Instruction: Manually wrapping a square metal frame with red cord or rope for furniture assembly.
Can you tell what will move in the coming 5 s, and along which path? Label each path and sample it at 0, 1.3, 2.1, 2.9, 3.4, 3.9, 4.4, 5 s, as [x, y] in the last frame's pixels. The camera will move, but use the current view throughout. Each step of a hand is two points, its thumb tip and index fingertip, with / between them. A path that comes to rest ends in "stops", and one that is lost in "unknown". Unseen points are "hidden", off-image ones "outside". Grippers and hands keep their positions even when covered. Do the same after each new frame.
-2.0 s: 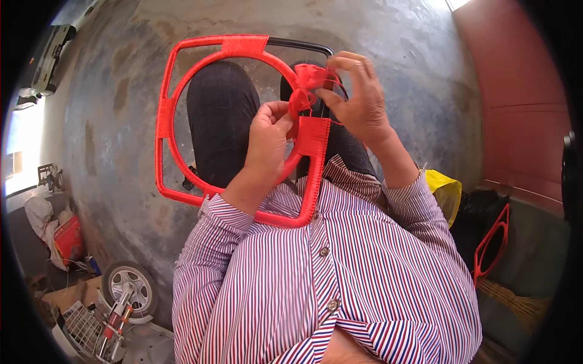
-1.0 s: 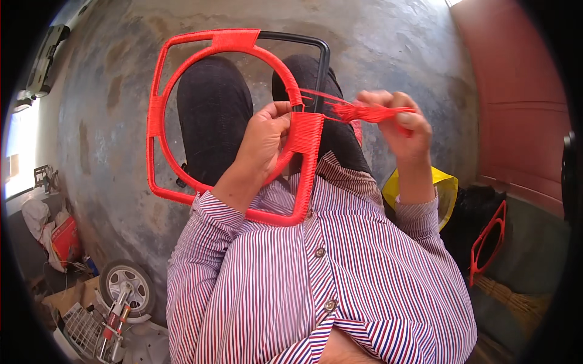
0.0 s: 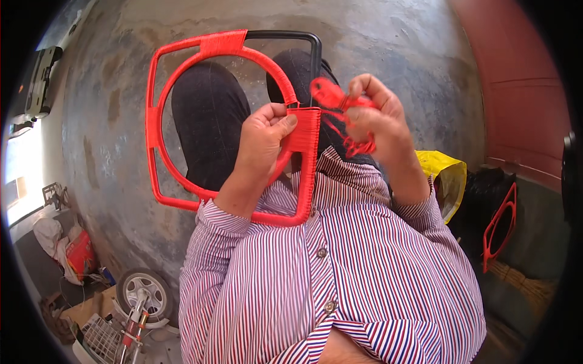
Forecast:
bundle of red cord: [351, 109] [293, 97] [451, 84] [363, 110] [366, 96] [289, 87] [271, 76] [429, 89]
left hand: [294, 114]/[296, 107] [260, 102]/[269, 103] [261, 94]/[288, 87] [281, 111]/[300, 100] [276, 101]/[300, 98] [275, 104]/[271, 94] [291, 108]/[291, 97] [285, 106]/[290, 94]
right hand: [352, 109]/[353, 92] [329, 87]/[330, 68] [460, 67]/[454, 75] [353, 106]/[356, 114] [356, 93]/[356, 94] [297, 82]/[290, 62] [311, 105]/[315, 105] [446, 74]/[439, 78]

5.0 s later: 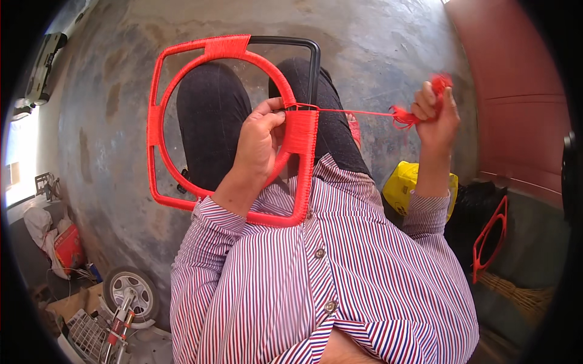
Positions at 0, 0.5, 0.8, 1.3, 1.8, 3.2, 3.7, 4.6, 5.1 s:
bundle of red cord: [424, 103] [344, 100] [355, 99] [367, 113] [471, 127] [328, 95] [431, 91] [373, 110] [369, 120]
left hand: [285, 112]/[291, 101] [290, 116]/[285, 113] [286, 114]/[288, 111] [280, 111]/[288, 103] [281, 101]/[299, 101] [249, 102]/[267, 103] [263, 95]/[293, 94] [284, 117]/[302, 107] [282, 112]/[299, 104]
right hand: [442, 88]/[435, 92] [335, 102]/[333, 90] [349, 109]/[344, 93] [361, 125]/[358, 112] [487, 118]/[482, 112] [343, 100]/[340, 96] [439, 76]/[432, 74] [370, 106]/[376, 114] [364, 121]/[366, 127]

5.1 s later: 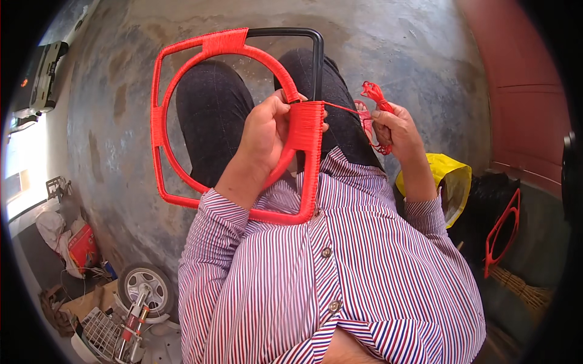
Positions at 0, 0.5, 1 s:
bundle of red cord: [380, 111] [377, 80] [301, 76]
left hand: [287, 106]/[305, 96] [287, 102]/[304, 97] [285, 101]/[282, 94]
right hand: [374, 112]/[377, 118] [371, 82]/[367, 84] [320, 74]/[321, 51]

